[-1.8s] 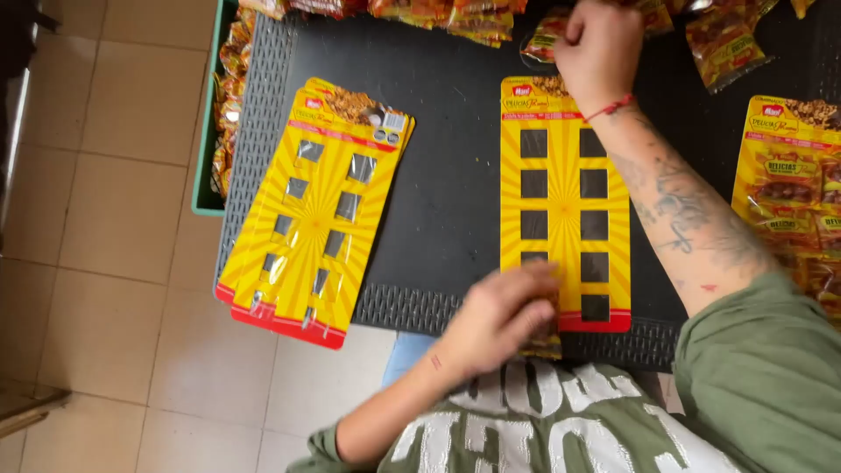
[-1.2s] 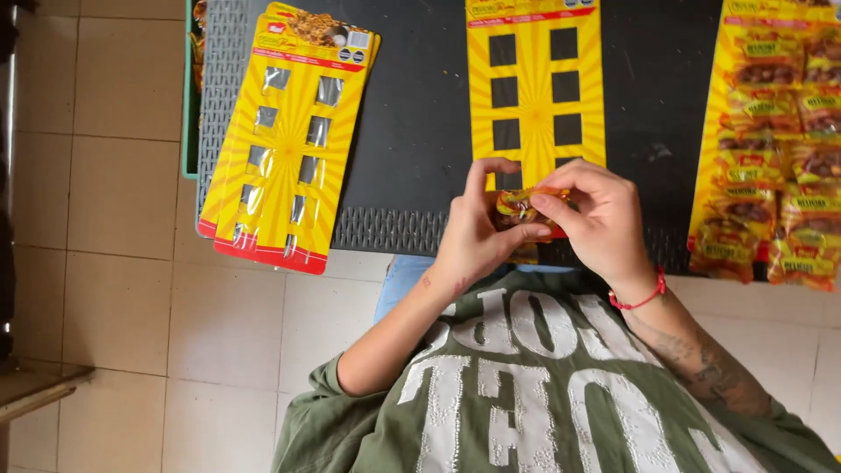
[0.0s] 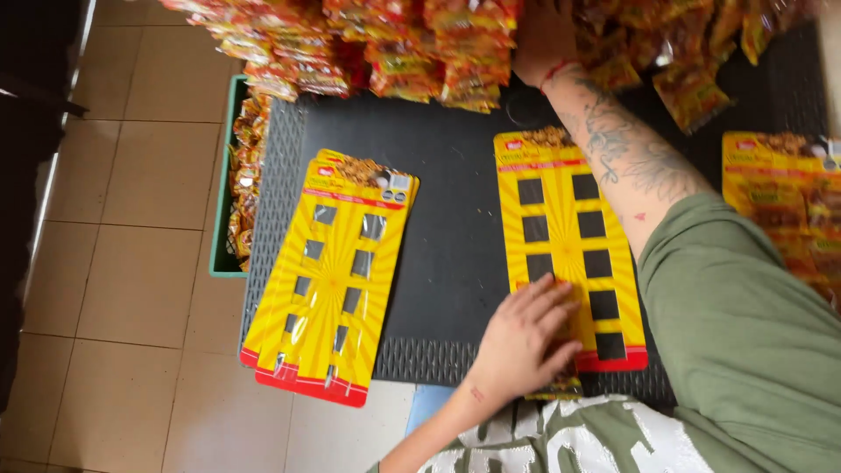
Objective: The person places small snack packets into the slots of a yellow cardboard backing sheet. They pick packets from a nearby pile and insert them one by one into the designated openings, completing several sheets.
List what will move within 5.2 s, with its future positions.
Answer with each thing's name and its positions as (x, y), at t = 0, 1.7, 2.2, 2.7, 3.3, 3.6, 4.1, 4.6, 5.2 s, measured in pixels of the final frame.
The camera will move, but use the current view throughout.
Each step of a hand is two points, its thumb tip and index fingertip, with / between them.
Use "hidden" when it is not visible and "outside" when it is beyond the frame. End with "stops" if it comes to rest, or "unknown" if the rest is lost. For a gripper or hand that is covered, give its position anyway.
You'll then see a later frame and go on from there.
small snack packet: hidden (530, 260) (549, 279) (560, 279) stops
small snack packet: hidden hidden hidden (712, 116) (558, 195) (569, 205) (549, 230) (564, 237) (561, 245)
small snack packet: hidden hidden hidden hidden hidden hidden hidden (700, 97) (557, 186)
left hand: (581, 345)/(578, 302) (521, 246)/(513, 243) (578, 299)/(575, 259) (572, 282)/(574, 258) (579, 213)/(560, 200) (574, 206)/(565, 198) (527, 198)/(517, 204) (588, 238)/(583, 214) (561, 210)/(551, 176)
right hand: (497, 38)/(500, 7) (563, 240)/(560, 244) unknown

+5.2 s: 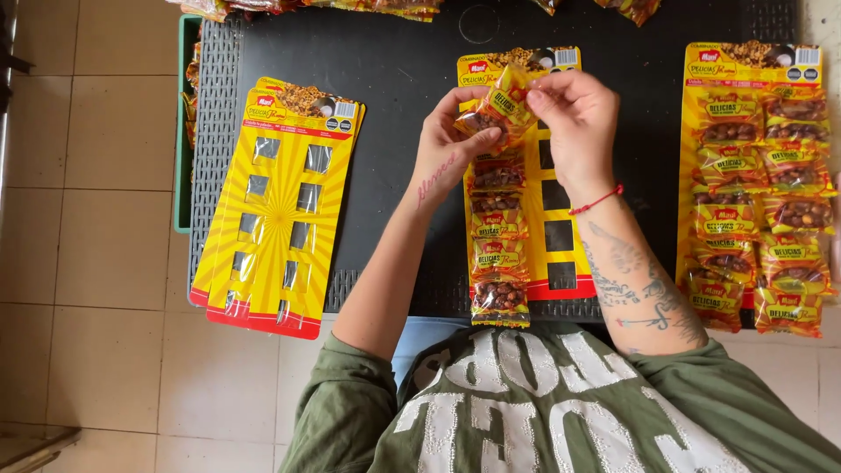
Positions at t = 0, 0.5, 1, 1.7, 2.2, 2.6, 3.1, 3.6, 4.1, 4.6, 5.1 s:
small snack packet: (499, 109) (496, 138) (504, 120) (495, 115) stops
small snack packet: hidden hidden outside (586, 251) (753, 349) (578, 306) (588, 289) (593, 307) (580, 296) stops
small snack packet: hidden hidden hidden hidden hidden hidden hidden hidden (630, 120) (603, 283) (586, 280)
left hand: (499, 131)/(488, 95) (473, 111)/(465, 96) (518, 138)/(510, 92) (578, 267)/(566, 241) (563, 284)/(577, 269) (571, 292)/(566, 288) (582, 289)/(585, 264) (606, 348)/(618, 278) (589, 273)/(589, 222) (627, 332)/(606, 297) (584, 272)/(576, 250)
right hand: (525, 91)/(537, 77) (505, 109)/(512, 102) (604, 12)/outside (585, 268)/(614, 226) (678, 322)/(686, 294) (597, 286)/(603, 269) (583, 234)/(602, 215) outside (634, 143)/(652, 143) (626, 264)/(662, 247) (605, 252)/(633, 224)

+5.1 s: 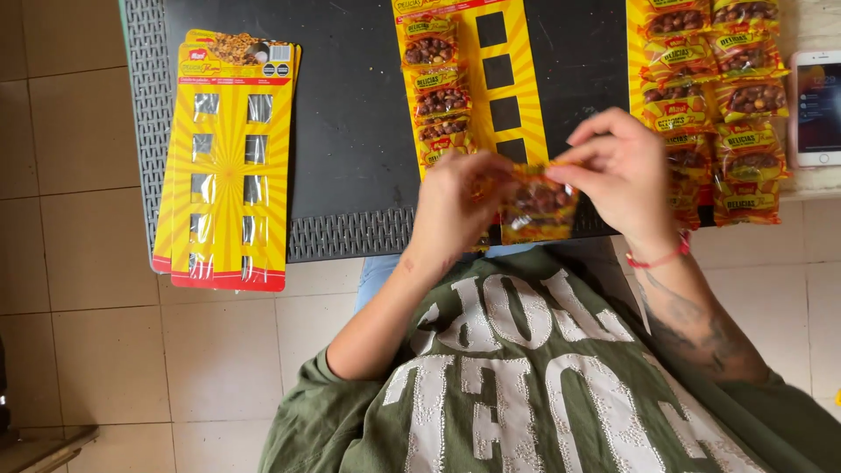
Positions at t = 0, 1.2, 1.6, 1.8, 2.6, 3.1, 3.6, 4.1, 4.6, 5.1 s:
small snack packet: (536, 204) (535, 175) (528, 185) stops
small snack packet: hidden hidden (530, 125) (534, 151) (524, 139) (520, 141) (512, 137) stops
small snack packet: hidden hidden hidden hidden hidden hidden outside (540, 34) (531, 81) (520, 94)
left hand: (522, 187)/(514, 166) (543, 192)/(532, 130) (527, 159)/(511, 117) (536, 172)/(524, 148) (507, 105)/(510, 98) (540, 115)/(529, 98) (522, 66)/outside (491, 39)/(467, 86) outside/(442, 10) (513, 60)/(509, 6)
right hand: (547, 168)/(572, 136) outside (562, 125)/(579, 112) (533, 170)/(554, 122) (540, 94)/(539, 93) outside outside (554, 2)/outside (512, 40)/(511, 29) (521, 35)/(506, 44)

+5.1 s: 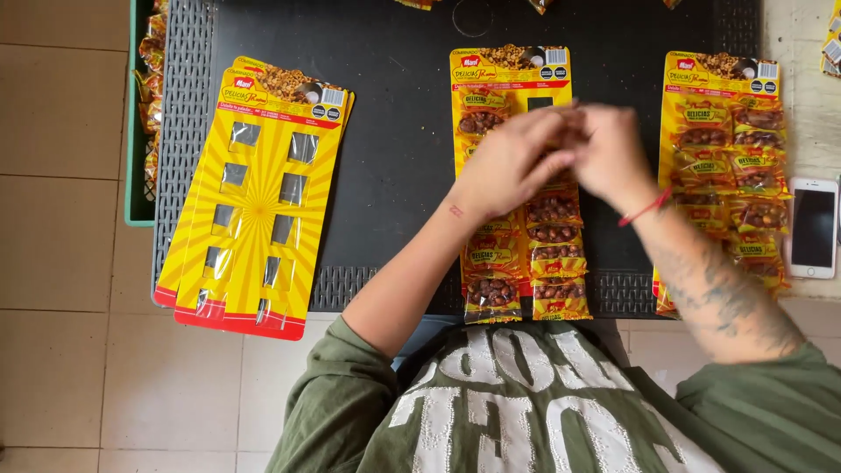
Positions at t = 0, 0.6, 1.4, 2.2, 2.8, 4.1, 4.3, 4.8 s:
yellow slotted backing sheet: (518, 173) (518, 173) (518, 173) (520, 177) (558, 206) (771, 217) (791, 206) (791, 206)
yellow slotted backing sheet: (254, 192) (254, 192) (254, 192) (254, 192) (254, 192) (264, 207) (386, 223) (494, 230)
stack of yellow backing sheets: (261, 200) (261, 200) (261, 200) (261, 200) (261, 200) (265, 211) (387, 227) (497, 235)
small snack packet: (493, 297) (493, 297) (493, 297) (493, 297) (475, 314) (701, 306) (720, 308) (720, 308)
small snack packet: (491, 255) (491, 255) (491, 255) (491, 255) (488, 276) (712, 267) (726, 264) (726, 264)
small snack packet: (494, 226) (494, 226) (494, 226) (494, 226) (502, 239) (721, 223) (731, 218) (731, 218)
small snack packet: (491, 167) (491, 167) (491, 167) (491, 167) (513, 199) (727, 177) (736, 174) (736, 174)
small snack packet: (482, 114) (482, 114) (482, 114) (482, 114) (527, 143) (727, 127) (737, 122) (737, 122)
small snack packet: (560, 298) (560, 298) (560, 298) (560, 298) (544, 335) (748, 326) (783, 324) (783, 324)
small snack packet: (557, 259) (557, 259) (557, 259) (557, 259) (548, 296) hidden hidden (801, 286)
small snack packet: (553, 217) (553, 217) (553, 217) (553, 217) (560, 257) hidden hidden (803, 235)
small snack packet: (557, 173) (549, 166) (549, 166) (549, 166) (569, 211) hidden hidden (813, 186)
small snack packet: hidden (592, 52) (572, 122) (544, 117) (594, 162) hidden hidden (813, 136)
left hand: (577, 158)/(578, 108) (553, 115)/(531, 72) (467, 65)/(473, 74) (466, 67)/(452, 62) (555, 152)/(550, 141) (244, 297)/(167, 298) (344, 310)/(283, 262) (384, 260)/(397, 222)
right hand: (570, 125)/(555, 130) (591, 66)/(602, 45) (572, 81)/(574, 75) (565, 48)/(587, 46) (614, 136)/(630, 114) (748, 244)/(770, 230) (538, 285)/(544, 258) (634, 217)/(628, 217)

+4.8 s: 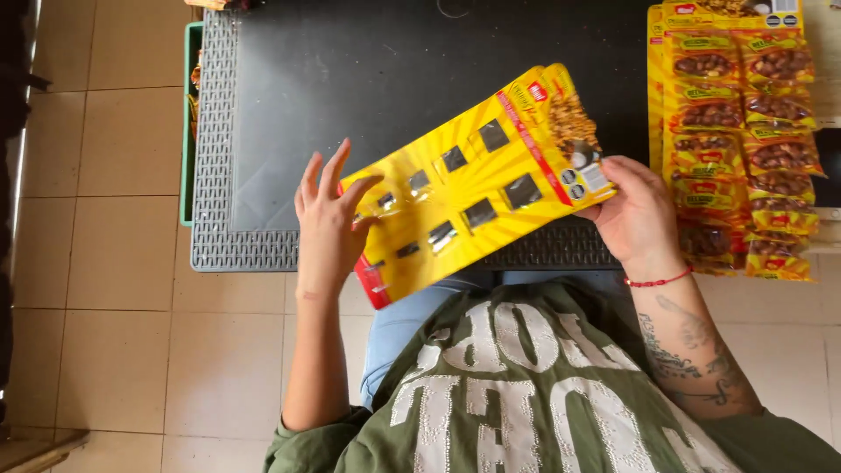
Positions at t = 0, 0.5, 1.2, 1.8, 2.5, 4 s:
yellow slotted backing sheet: (473, 188) (423, 196) (619, 228) (500, 174) (492, 109) (484, 120)
stack of yellow backing sheets: (476, 192) (425, 200) (172, 228) (275, 189) stops
small snack packet: hidden hidden hidden outside (598, 67) (526, 251)
left hand: (372, 219)/(378, 181) (578, 252)/(551, 177) outside (367, 230)/(370, 185) (508, 205)/(506, 178) (518, 239)/(519, 235)
right hand: (608, 163)/(602, 164) (547, 223)/(541, 212) (807, 179)/(811, 166) (530, 12)/(514, 16) (616, 91)/(636, 91) (527, 229)/(531, 230)

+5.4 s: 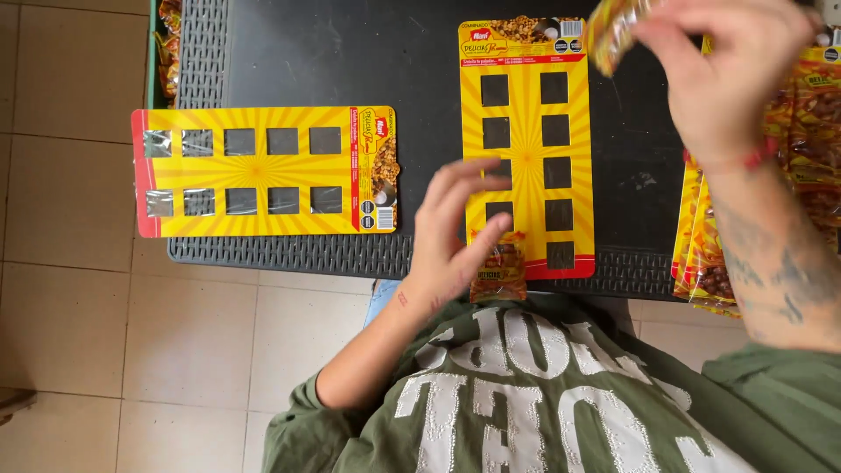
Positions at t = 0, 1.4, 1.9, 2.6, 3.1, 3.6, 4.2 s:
small snack packet: hidden hidden (617, 74) (522, 248) (510, 183) (525, 190) hidden
left hand: (509, 220)/(506, 192) (546, 259)/(537, 218) (517, 187)/(516, 151) (522, 221)/(513, 219) (497, 165)/(502, 144) (552, 218)/(542, 151) (563, 197)/(543, 181)

